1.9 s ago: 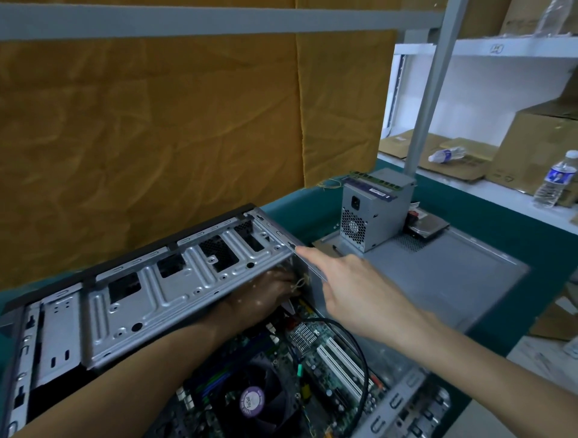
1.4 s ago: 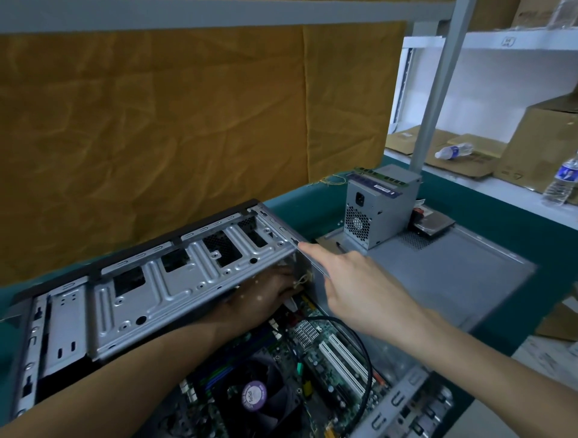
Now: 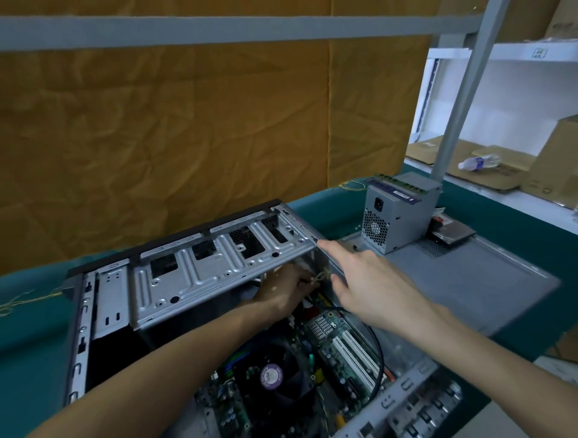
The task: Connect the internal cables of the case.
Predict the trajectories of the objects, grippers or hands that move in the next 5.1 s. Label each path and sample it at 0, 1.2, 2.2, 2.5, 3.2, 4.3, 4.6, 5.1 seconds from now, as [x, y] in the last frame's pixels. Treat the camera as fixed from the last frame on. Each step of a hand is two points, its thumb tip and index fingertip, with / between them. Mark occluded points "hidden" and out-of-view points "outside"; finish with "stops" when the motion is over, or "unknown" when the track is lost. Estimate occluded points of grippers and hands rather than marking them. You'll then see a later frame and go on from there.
black cable with yellow connector: [303, 339] [298, 288] [305, 300] [303, 306] [305, 328] [314, 303] [309, 290] [331, 303]
black cable with orange connector: [376, 341] [371, 323] [350, 329] [346, 334] [371, 338] [375, 323] stops
left hand: [317, 281]/[313, 291] [194, 339]/[193, 331] [219, 339]/[232, 313] [207, 346]/[213, 338] [203, 360]/[205, 347] [283, 291]/[281, 298] [269, 296]/[274, 301] [304, 276]/[311, 280]
right hand: [330, 268]/[316, 232] [315, 288]/[302, 276] [302, 293]/[299, 299] [294, 305]/[290, 311] [275, 311]/[275, 315] [330, 241]/[312, 250] [322, 247]/[310, 255] [322, 244]/[308, 251]

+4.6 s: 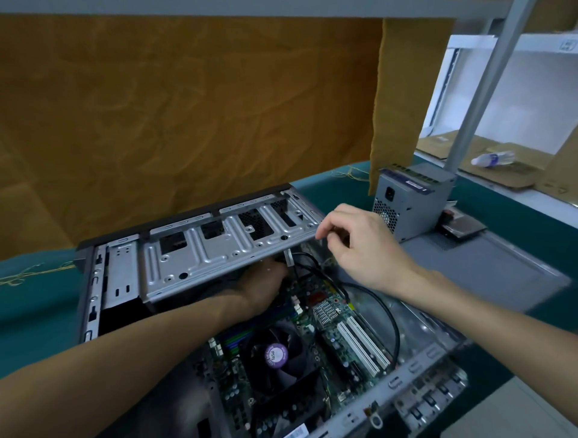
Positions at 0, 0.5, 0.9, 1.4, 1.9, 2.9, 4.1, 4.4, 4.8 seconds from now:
black cable with yellow connector: [316, 275] [338, 289] [328, 316] [328, 316] [328, 316] [318, 303] [316, 291] [321, 293] [319, 276]
black cable with orange connector: [381, 304] [381, 304] [381, 304] [381, 304] [381, 304] [400, 348] [351, 334] [357, 330] [359, 337]
left hand: [276, 280]/[280, 285] [313, 261]/[319, 265] [322, 269]/[322, 269] [325, 268]/[318, 264] [313, 280]/[324, 274] [290, 295]/[319, 274] [266, 306]/[269, 302] [267, 301]/[266, 306] [285, 297]/[313, 264]
right hand: [333, 232]/[320, 239] [333, 228]/[318, 235] [328, 229]/[318, 233] [327, 233]/[317, 229] [327, 229]/[320, 224] [325, 285]/[315, 285] [305, 276]/[310, 308] [316, 287]/[289, 311] [327, 289]/[329, 294]

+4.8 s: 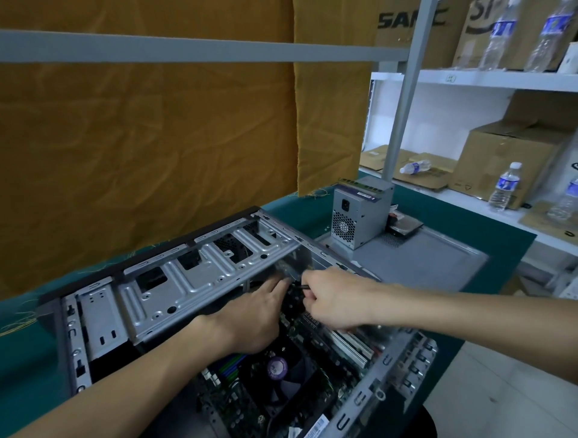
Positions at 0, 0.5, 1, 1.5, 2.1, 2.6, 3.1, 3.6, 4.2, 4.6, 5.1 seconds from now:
black cable with yellow connector: [300, 287] [301, 288] [312, 272] [317, 275] [301, 304] [306, 297] [304, 299] [305, 300] [307, 296] stops
black cable with orange connector: [348, 332] [309, 359] stops
left hand: [273, 312]/[293, 276] [317, 293]/[309, 290] [325, 268]/[333, 264] [325, 275]/[334, 264] [316, 305]/[312, 298] [302, 299]/[320, 290] [291, 296]/[313, 291] [293, 295]/[313, 291] [304, 294]/[318, 287] [311, 290]/[320, 288] [313, 288]/[321, 286]
right hand: [311, 297]/[314, 301] [310, 285]/[311, 282] [334, 271]/[333, 260] [334, 264]/[325, 250] [324, 252]/[318, 243] [329, 252]/[321, 245] [329, 252]/[322, 247] [328, 250]/[321, 242] [315, 234]/[306, 244] [316, 236]/[310, 247] [317, 237]/[310, 248]

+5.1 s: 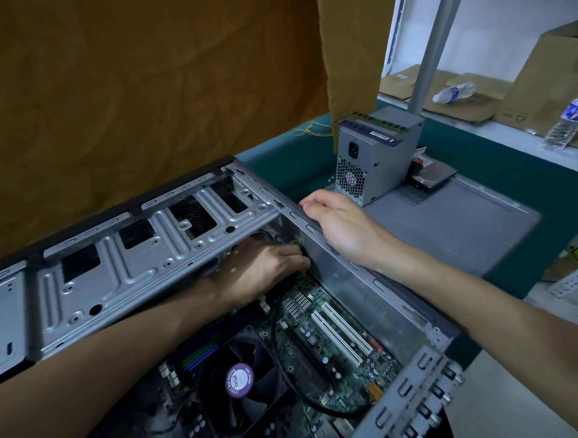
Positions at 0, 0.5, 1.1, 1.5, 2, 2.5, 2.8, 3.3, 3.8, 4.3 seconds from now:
black cable with yellow connector: [298, 273] [299, 274] [298, 273] [292, 265] [295, 262] [294, 262] [294, 263] [282, 253] [290, 257] [299, 259]
left hand: [301, 264]/[312, 261] [289, 271]/[306, 266] [293, 269]/[310, 262] [282, 287]/[279, 278] [271, 279]/[313, 255] [268, 284]/[307, 263] [265, 285]/[307, 263] [264, 282]/[292, 266] [274, 275]/[303, 254] [279, 277]/[297, 261]
right hand: [306, 200]/[297, 214] [305, 200]/[297, 214] [305, 199]/[298, 213] [304, 198]/[296, 212] [304, 201]/[296, 215] [299, 200]/[295, 215] [298, 202]/[294, 214] [315, 285]/[299, 301] [333, 308]/[312, 262] [324, 310]/[327, 313]

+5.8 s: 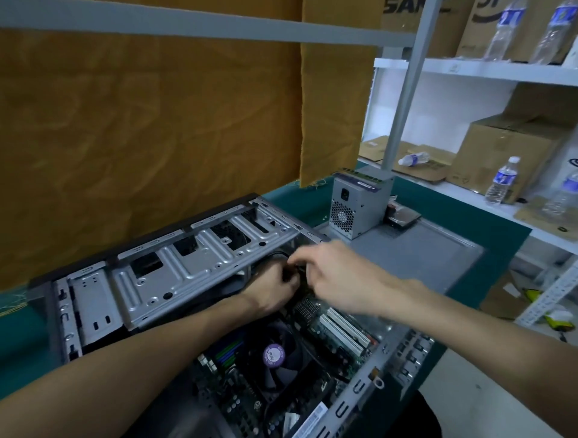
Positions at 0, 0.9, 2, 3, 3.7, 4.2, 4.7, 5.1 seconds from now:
open desktop computer case: [244, 321] [244, 321] [244, 321] [244, 321] [249, 321] [215, 331] [217, 327] [217, 323]
black cable with orange connector: [303, 343] [303, 343] [318, 271] [317, 260] [232, 227] stops
left hand: [296, 279]/[299, 280] [292, 269]/[292, 274] [290, 263]/[293, 262] [291, 257]/[294, 259] [293, 263]/[301, 232] [212, 267]/[246, 211] [209, 249]/[223, 226] [188, 254]/[192, 230]
right hand: [318, 267]/[289, 262] [319, 232]/[327, 251] [328, 292]/[328, 300] [331, 290]/[318, 293] [345, 272]/[351, 259] [318, 259]/[319, 253] [297, 241]/[289, 236] [267, 242]/[268, 230]

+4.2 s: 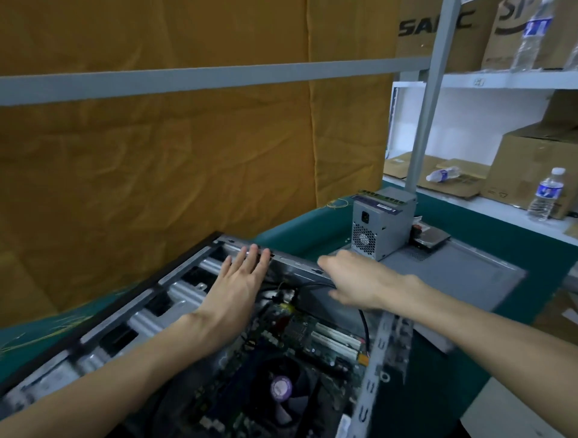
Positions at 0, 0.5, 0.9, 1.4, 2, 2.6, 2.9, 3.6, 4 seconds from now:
open desktop computer case: [235, 357] [237, 352] [237, 348] [232, 344] stops
black cable with orange connector: [330, 289] [330, 289] [330, 289] [292, 274] [285, 254] [271, 249] [270, 246] [277, 252] [285, 285]
left hand: [233, 293]/[264, 239] [230, 275]/[244, 252] [212, 280]/[216, 256] [285, 288]/[304, 279] [279, 256]/[278, 262] [274, 253]/[288, 248] [272, 250]/[280, 251] [285, 252]/[290, 248] [271, 286]/[283, 282]
right hand: [336, 284]/[336, 279] [315, 266]/[307, 261] [286, 267]/[287, 256] [308, 231]/[304, 235] [308, 230]/[299, 233] [276, 242]/[265, 243] [276, 250]/[262, 241] [313, 213]/[304, 210] [301, 221]/[289, 232]

